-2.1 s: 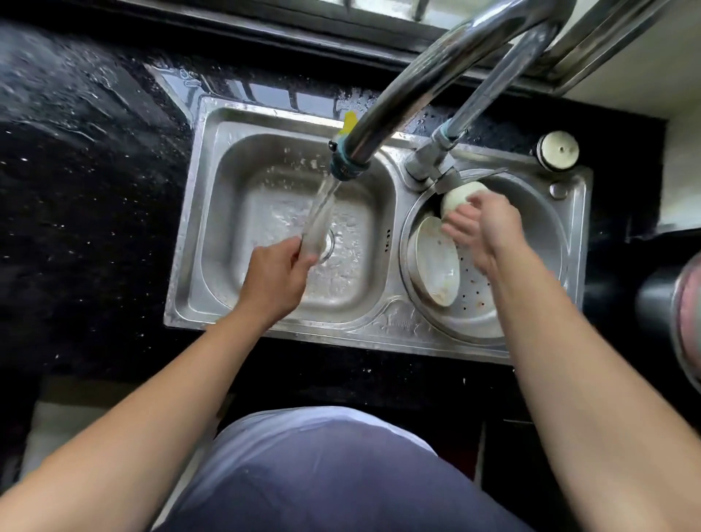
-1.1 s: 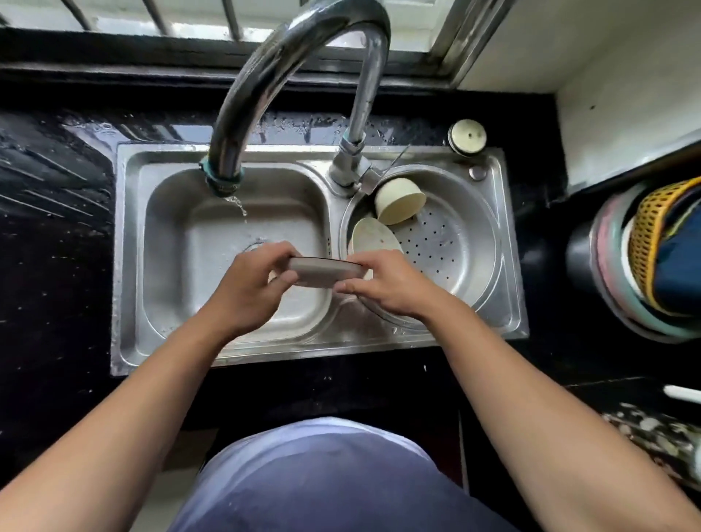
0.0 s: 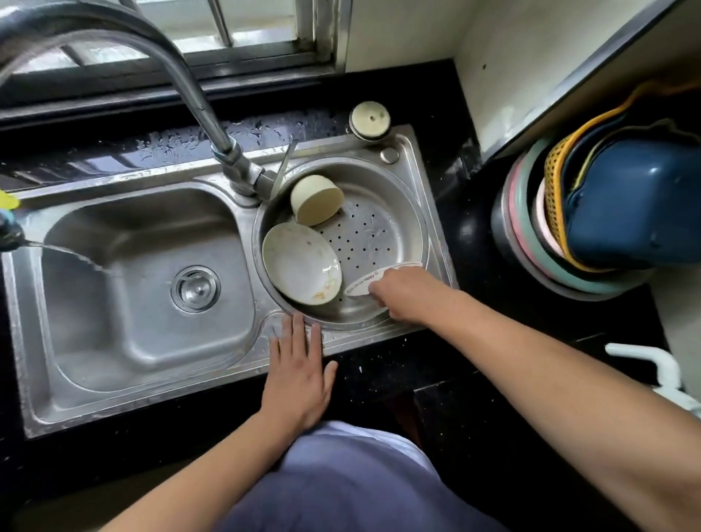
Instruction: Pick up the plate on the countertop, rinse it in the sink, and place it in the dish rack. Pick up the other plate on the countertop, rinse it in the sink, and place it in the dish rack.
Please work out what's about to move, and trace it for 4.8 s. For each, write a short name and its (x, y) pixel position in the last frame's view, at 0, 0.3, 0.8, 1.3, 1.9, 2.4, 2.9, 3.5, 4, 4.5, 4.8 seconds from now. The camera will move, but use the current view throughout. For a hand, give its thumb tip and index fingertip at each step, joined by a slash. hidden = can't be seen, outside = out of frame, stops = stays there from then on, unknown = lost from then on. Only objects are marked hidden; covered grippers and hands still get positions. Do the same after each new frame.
small white plate with orange bear print: (378, 280) (366, 291) (359, 295) stops
left hand: (332, 359)/(310, 327) (338, 364)/(313, 325) (337, 360)/(314, 319) (335, 361)/(313, 319) (321, 363)/(310, 324) (293, 521)/(307, 505) outside outside outside outside outside
right hand: (391, 293)/(381, 294) (380, 306)/(372, 305) (364, 321)/(356, 319) (357, 319)/(355, 321) (402, 291)/(392, 299) outside outside outside outside outside outside

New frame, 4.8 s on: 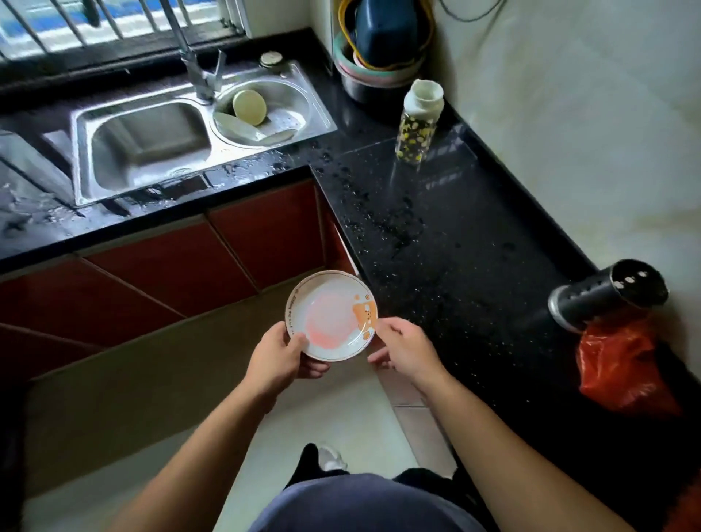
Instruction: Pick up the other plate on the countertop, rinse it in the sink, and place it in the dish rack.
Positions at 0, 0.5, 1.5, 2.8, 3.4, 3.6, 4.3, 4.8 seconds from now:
small white plate with orange bear print: (332, 316) (233, 225) (143, 122) (146, 110) (146, 121) (147, 115) (149, 123) (145, 125)
left hand: (298, 338)/(309, 334) (211, 252)/(218, 232) (135, 132)/(125, 124) (135, 112)/(137, 120) (132, 124)/(136, 130) (127, 121)/(136, 120) (123, 123)/(140, 128) (122, 129)/(134, 131)
right hand: (374, 321)/(368, 326) (257, 223)/(272, 235) (206, 63)/(209, 73) (203, 53)/(220, 69) (155, 127)/(140, 126) (145, 126)/(139, 116) (149, 125)/(155, 124) (156, 144)/(134, 131)

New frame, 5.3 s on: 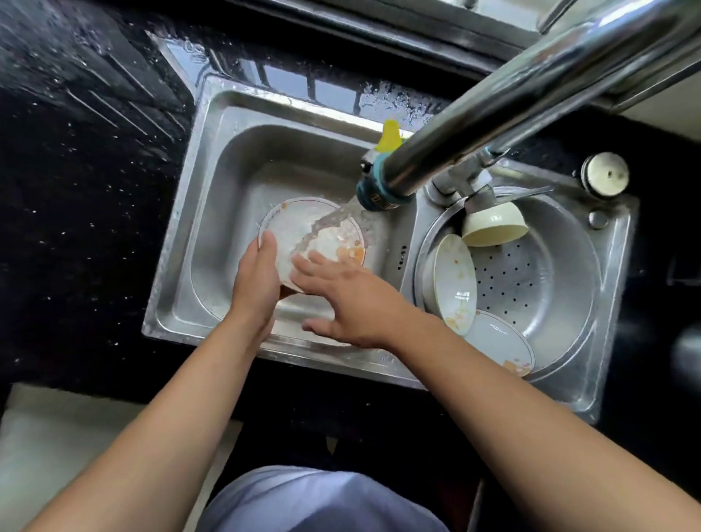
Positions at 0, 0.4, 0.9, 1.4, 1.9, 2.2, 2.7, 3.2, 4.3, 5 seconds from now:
small white plate with orange bear print: (311, 243) (295, 242) (292, 241) (323, 253) (405, 291) (496, 313) (561, 334) (588, 282) (548, 271) (548, 275)
left hand: (269, 231)/(290, 232) (250, 235)/(292, 243) (279, 232)/(274, 221) (316, 283)/(329, 271) (376, 287)/(381, 266) (459, 290)/(476, 279) (542, 326)/(552, 343) (482, 380)/(487, 397) (431, 389)/(430, 409) (431, 387)/(430, 409)
right hand: (303, 321)/(293, 266) (295, 268)/(286, 260) (340, 255)/(326, 263) (492, 201)/(492, 188) (465, 282)/(444, 273) (570, 317)/(540, 336) (663, 368)/(660, 305) (625, 287)/(624, 288) (588, 270)/(599, 257) (590, 274)/(597, 264)

